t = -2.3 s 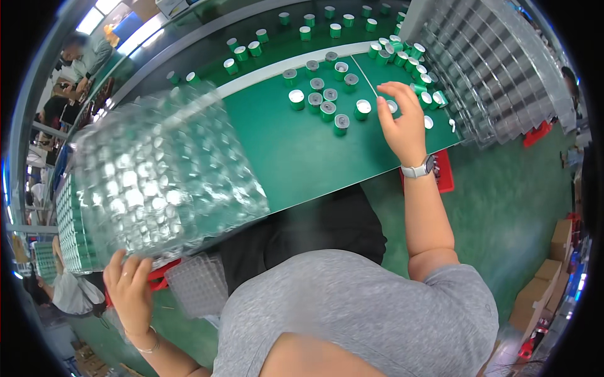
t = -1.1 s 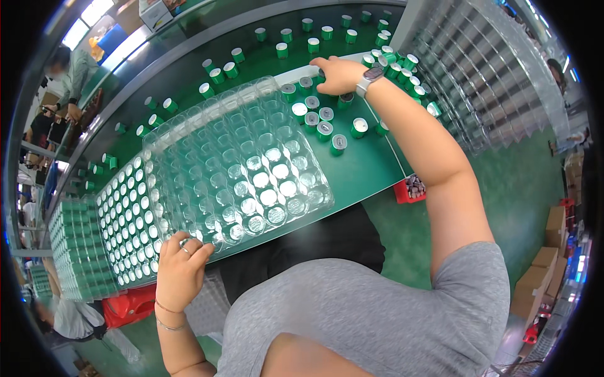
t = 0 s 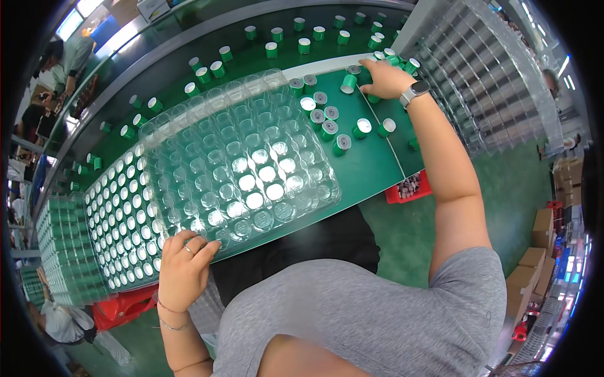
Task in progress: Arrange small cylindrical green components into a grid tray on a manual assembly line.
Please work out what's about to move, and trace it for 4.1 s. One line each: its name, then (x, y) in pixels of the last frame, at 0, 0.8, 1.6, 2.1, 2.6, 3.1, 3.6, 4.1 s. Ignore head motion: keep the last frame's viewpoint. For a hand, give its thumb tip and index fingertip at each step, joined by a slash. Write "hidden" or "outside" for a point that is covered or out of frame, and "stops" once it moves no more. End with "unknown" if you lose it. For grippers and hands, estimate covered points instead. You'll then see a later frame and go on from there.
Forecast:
small green cylinder with grey top: (296, 87) (296, 87) (296, 87) (296, 87) (296, 87) (296, 87) (301, 83) (349, 90)
small green cylinder with grey top: (310, 83) (310, 83) (310, 83) (310, 82) (323, 73) (327, 76) stops
small green cylinder with white top: (349, 84) (340, 69) (339, 64) hidden hidden hidden hidden hidden
right hand: (366, 88)/(362, 62) (346, 77)/(336, 64) (341, 66)/(331, 50) (318, 84)/(304, 72) (331, 78)/(321, 66) (334, 80)/(323, 71) (302, 90)/(293, 77) (356, 91)/(346, 82)

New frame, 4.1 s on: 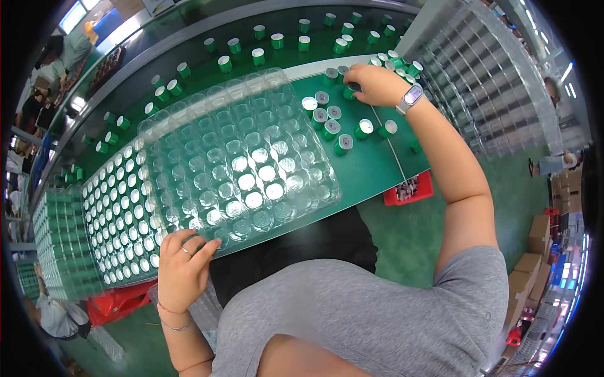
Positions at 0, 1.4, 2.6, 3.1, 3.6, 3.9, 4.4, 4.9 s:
empty clear plastic grid tray: (241, 160) (241, 162) (245, 165) (226, 178) stops
grid tray filled with green cylinders: (118, 217) (118, 217) (118, 217) (131, 217) (138, 225) (141, 230) (150, 243) (165, 288)
left hand: (207, 259)/(215, 243) (208, 255)/(215, 241) (227, 248)/(229, 227) (119, 273)/(107, 284) (113, 273)/(108, 274) (129, 282)/(131, 288) (146, 296)/(138, 288) (179, 342)/(170, 326)
right hand: (358, 92)/(349, 83) (328, 99)/(326, 85) (354, 140)/(343, 126) (202, 203)/(176, 167) (149, 208)/(156, 170) (129, 177)/(122, 148) (128, 181)/(137, 171) (132, 228)/(139, 222)

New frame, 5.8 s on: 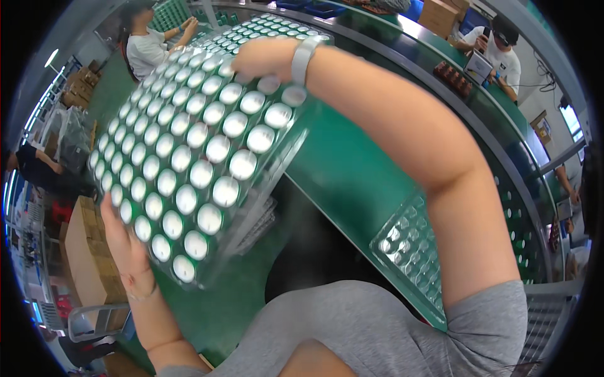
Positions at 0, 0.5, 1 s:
grid tray filled with green cylinders: (189, 156) (242, 92) (256, 74)
left hand: (117, 199)/(121, 178) (182, 91)/(192, 87) (214, 79)/(218, 73)
right hand: (242, 74)/(243, 73) (293, 43)/(296, 47) (300, 43)/(303, 44)

